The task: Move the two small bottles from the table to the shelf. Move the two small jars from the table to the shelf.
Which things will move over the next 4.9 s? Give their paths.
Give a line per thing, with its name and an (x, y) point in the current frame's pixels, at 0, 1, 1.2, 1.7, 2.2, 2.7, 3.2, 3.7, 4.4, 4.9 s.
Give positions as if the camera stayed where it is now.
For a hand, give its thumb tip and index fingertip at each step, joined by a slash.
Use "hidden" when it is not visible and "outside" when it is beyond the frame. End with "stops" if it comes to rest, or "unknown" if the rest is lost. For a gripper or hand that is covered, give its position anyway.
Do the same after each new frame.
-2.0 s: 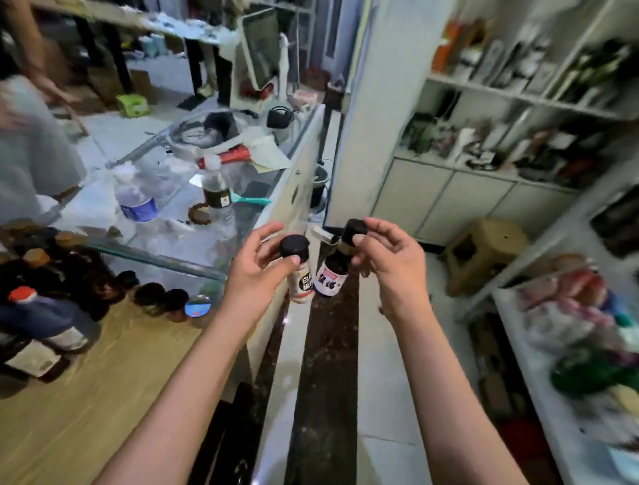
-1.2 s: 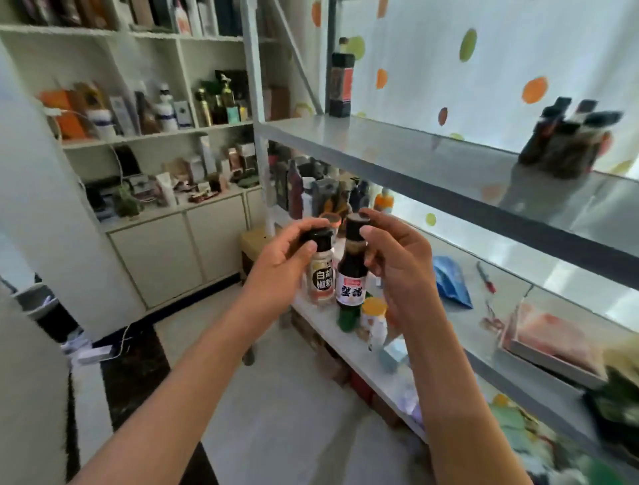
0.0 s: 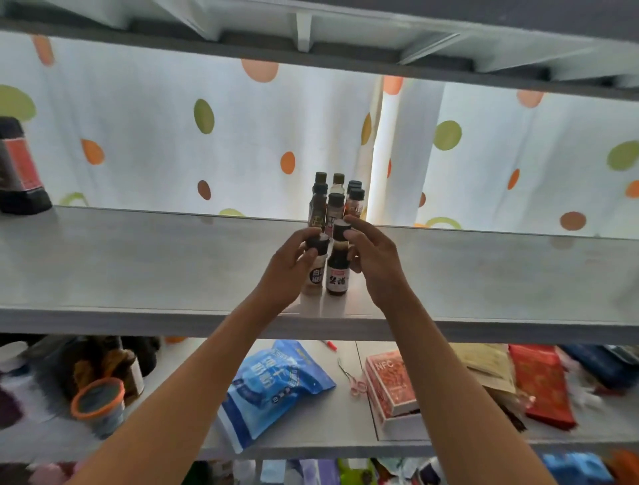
white pepper shaker with black cap: (316, 265) (309, 229) (311, 220) (317, 219) (315, 217) (315, 217) (318, 220) (318, 220) hidden hidden
small dark sauce bottle with white label: (338, 263) (328, 231) (327, 221) (334, 218) (333, 216) (331, 215) (334, 218) (334, 218) hidden hidden
left hand: (311, 253)/(321, 234) (314, 248)/(309, 238) (316, 238)/(312, 229) (316, 229)/(311, 226) (313, 229)/(309, 225) (303, 233)/(298, 222) (293, 269)/(294, 264) (282, 393)/(275, 355) unknown
right hand: (347, 232)/(341, 219) (325, 243)/(334, 234) (327, 232)/(334, 225) (332, 233)/(334, 231) (336, 235)/(335, 232) (327, 248)/(320, 246) (317, 270)/(314, 271) (294, 371)/(277, 349) unknown

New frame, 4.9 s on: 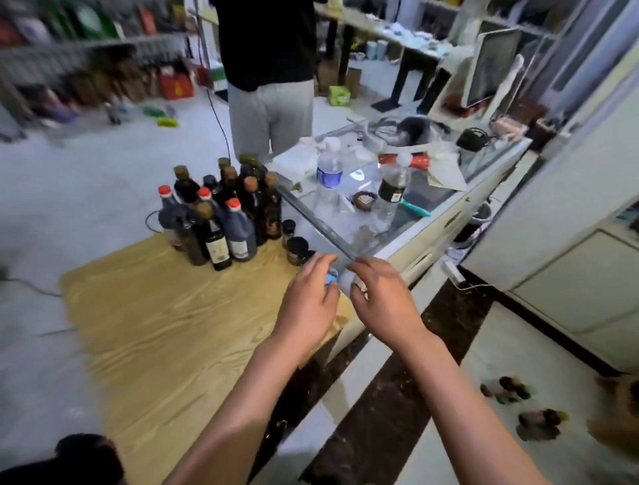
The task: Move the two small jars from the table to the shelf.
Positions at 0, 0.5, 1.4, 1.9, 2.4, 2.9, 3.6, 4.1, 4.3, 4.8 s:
red chili powder shaker with black cap: (289, 233) (289, 233) (289, 233) (283, 231) (263, 223) (324, 237) outside hidden hidden hidden
green jar with black lid: (297, 251) (297, 251) (292, 250) (289, 250) (291, 241) (363, 257) outside hidden hidden hidden
left hand: (333, 282)/(336, 255) (296, 246)/(292, 229) (283, 234)/(280, 228) (283, 234)/(281, 219) (263, 212)/(243, 198) (336, 218)/(334, 203) outside unknown
right hand: (356, 290)/(349, 269) (308, 245)/(307, 235) (291, 255)/(291, 251) (288, 250)/(287, 247) (281, 246)/(296, 226) (354, 258)/(384, 240) outside unknown

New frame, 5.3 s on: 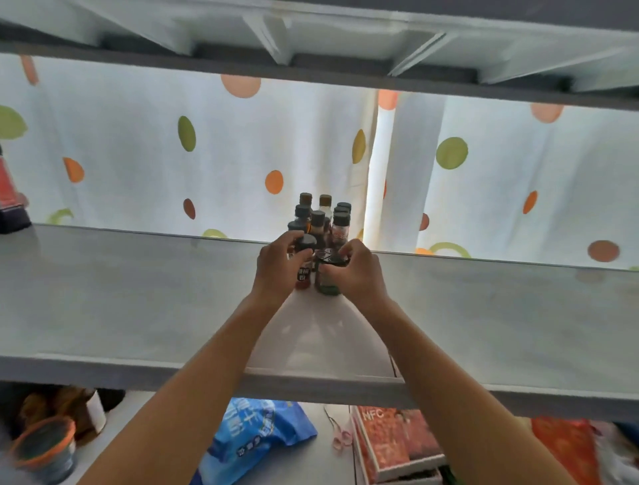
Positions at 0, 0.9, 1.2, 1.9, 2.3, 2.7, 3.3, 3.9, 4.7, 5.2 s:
red chili powder shaker with black cap: (305, 263) (303, 253) stops
green jar with black lid: (330, 272) (325, 266) (321, 260) stops
left hand: (311, 254)/(303, 237) (305, 249)/(292, 224) (301, 256)/(298, 229) outside unknown
right hand: (323, 266)/(339, 257) (327, 268)/(332, 250) (341, 265)/(344, 241) outside/(283, 447) outside unknown

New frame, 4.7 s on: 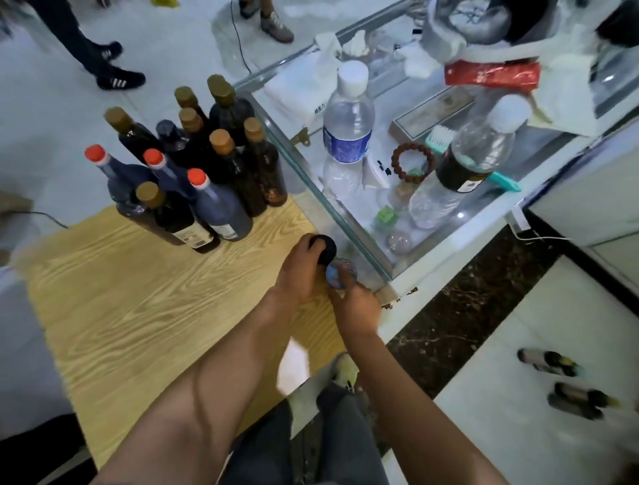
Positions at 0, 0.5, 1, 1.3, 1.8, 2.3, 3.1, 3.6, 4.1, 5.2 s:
amber jar with black lid and red label: (321, 251) (306, 275) (493, 412) outside hidden hidden hidden hidden hidden hidden
clear jar with shiny blue lid: (339, 274) (337, 298) (535, 471) outside hidden hidden hidden hidden hidden hidden
left hand: (320, 268)/(322, 247) (309, 293)/(307, 268) (496, 438)/(520, 393) outside unknown
right hand: (333, 289)/(343, 267) (328, 313)/(342, 289) outside/(570, 471) outside unknown

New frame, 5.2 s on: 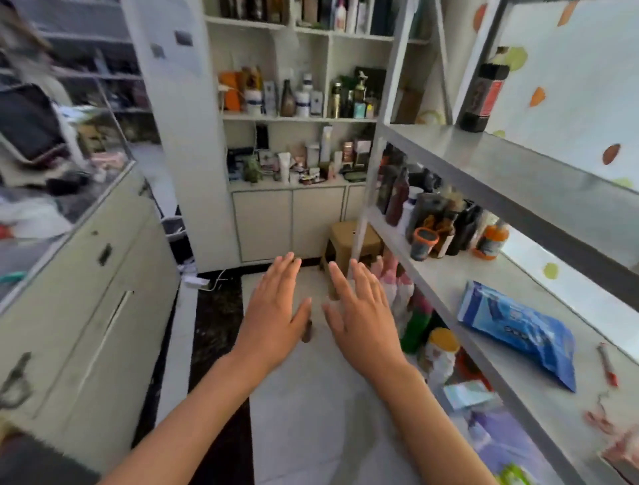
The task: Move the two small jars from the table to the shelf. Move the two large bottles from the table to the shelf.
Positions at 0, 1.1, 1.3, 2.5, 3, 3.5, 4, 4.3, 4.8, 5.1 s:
tall soy sauce bottle with gold cap and cream label: hidden outside outside outside outside outside (108, 261) (262, 218) (385, 182) (416, 148)
dark vinegar jug with red cap and handle: hidden outside outside outside outside outside (133, 257) (303, 226) (427, 192) (455, 155)
left hand: (309, 295)/(296, 254) outside outside outside outside outside (123, 208)/(100, 197) (287, 162)/(275, 157) (422, 122)/(411, 117) (456, 87)/(444, 84)
right hand: (325, 301)/(334, 259) outside outside outside outside outside (145, 210)/(144, 211) (305, 173)/(310, 173) (439, 132)/(440, 135) (472, 91)/(473, 96)

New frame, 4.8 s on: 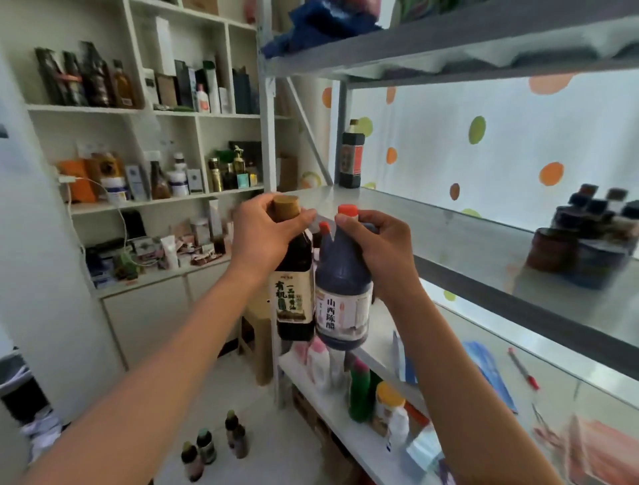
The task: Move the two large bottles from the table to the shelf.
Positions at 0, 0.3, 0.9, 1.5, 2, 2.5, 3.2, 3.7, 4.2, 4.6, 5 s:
tall soy sauce bottle with gold cap and cream label: (294, 278) (313, 227) (316, 162) (353, 157) (363, 163) stops
dark vinegar jug with red cap and handle: (343, 283) (354, 229) (344, 166) (378, 158) (380, 166) (382, 169) (373, 166) stops
left hand: (316, 209)/(302, 205) (335, 167)/(323, 164) (334, 125)/(328, 125) (369, 128)/(361, 128) (375, 138)/(369, 132) (363, 129)/(359, 117) (339, 179)/(339, 162) (329, 181)/(330, 168) (334, 178)/(333, 163) (323, 205)/(322, 184) (273, 261)/(266, 235)
right hand: (336, 216)/(338, 219) (351, 169)/(353, 172) (351, 123)/(354, 123) (382, 122)/(383, 122) (385, 131)/(386, 131) (386, 133)/(388, 133) (378, 136)/(376, 140) (376, 138)/(381, 150) (352, 167)/(364, 156) (325, 190)/(330, 178) (287, 255)/(283, 232)

